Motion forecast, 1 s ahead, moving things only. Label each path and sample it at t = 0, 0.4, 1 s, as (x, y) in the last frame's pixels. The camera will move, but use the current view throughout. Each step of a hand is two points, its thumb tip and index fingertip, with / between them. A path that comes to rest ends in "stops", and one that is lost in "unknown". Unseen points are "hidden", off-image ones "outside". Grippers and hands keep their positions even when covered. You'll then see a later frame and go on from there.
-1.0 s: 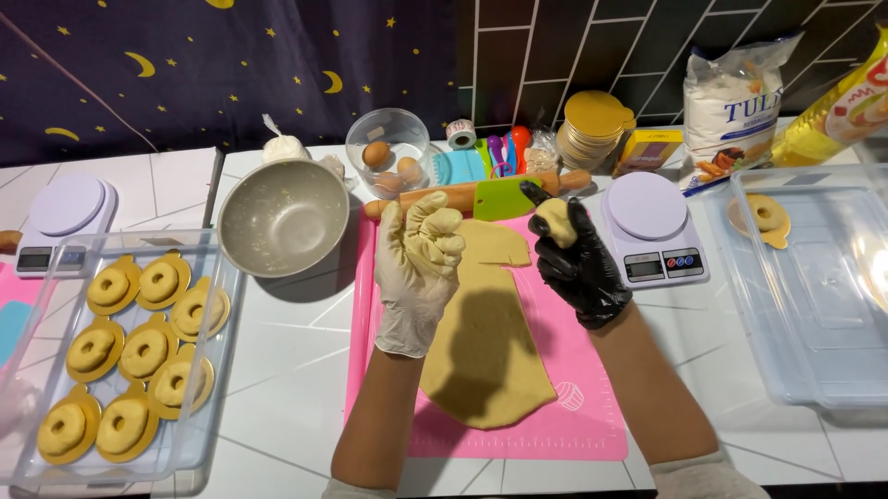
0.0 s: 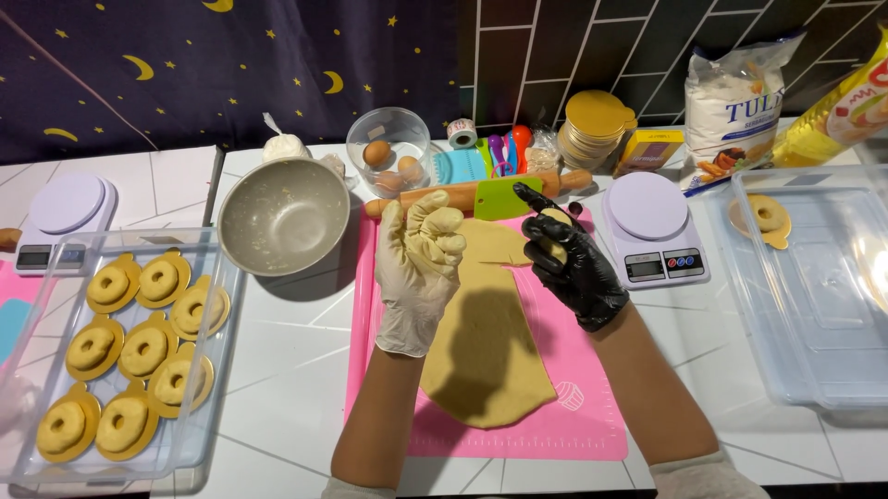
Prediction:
small dough ball: (556, 233) (561, 245) (578, 243)
right hand: (542, 221)/(525, 193) (571, 201)/(559, 219) (594, 195)/(572, 234)

